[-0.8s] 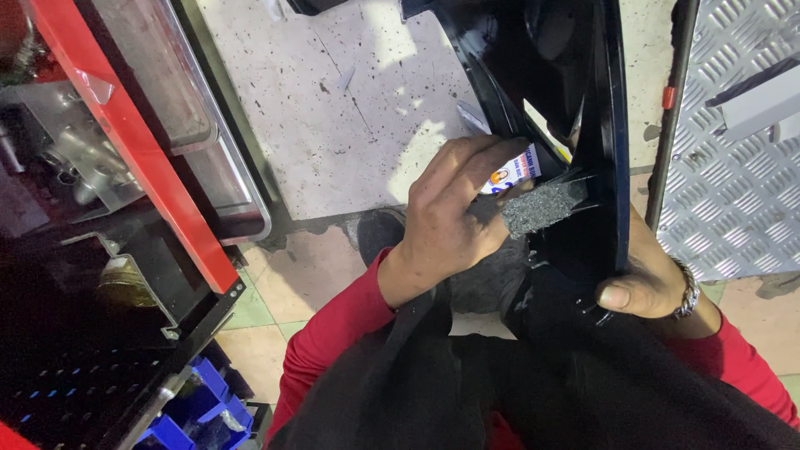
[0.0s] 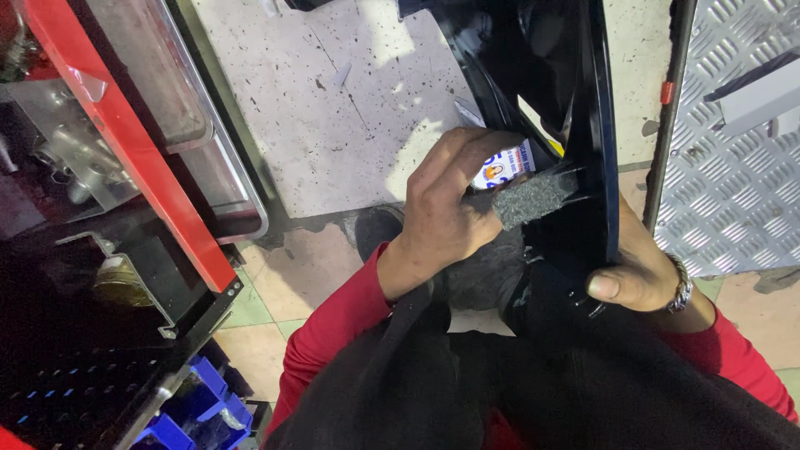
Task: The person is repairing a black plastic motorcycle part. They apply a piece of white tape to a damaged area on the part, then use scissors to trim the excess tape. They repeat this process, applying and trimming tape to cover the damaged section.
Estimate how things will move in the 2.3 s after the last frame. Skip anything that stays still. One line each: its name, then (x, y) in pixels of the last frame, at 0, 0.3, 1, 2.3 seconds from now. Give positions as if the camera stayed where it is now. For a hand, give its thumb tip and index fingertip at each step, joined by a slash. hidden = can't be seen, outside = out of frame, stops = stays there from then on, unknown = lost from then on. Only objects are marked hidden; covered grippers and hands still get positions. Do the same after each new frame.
black plastic motorcycle fairing part: (548, 100) (539, 89) (539, 93) (551, 59)
small white glue bottle: (502, 166) (499, 160) (499, 161) (440, 116)
left hand: (530, 182)/(511, 142) (530, 184)/(510, 137) (532, 185)/(512, 139) (516, 144)/(501, 146)
right hand: (594, 284)/(557, 164) (589, 260)/(550, 155) (587, 266)/(548, 150) (547, 154)/(550, 122)

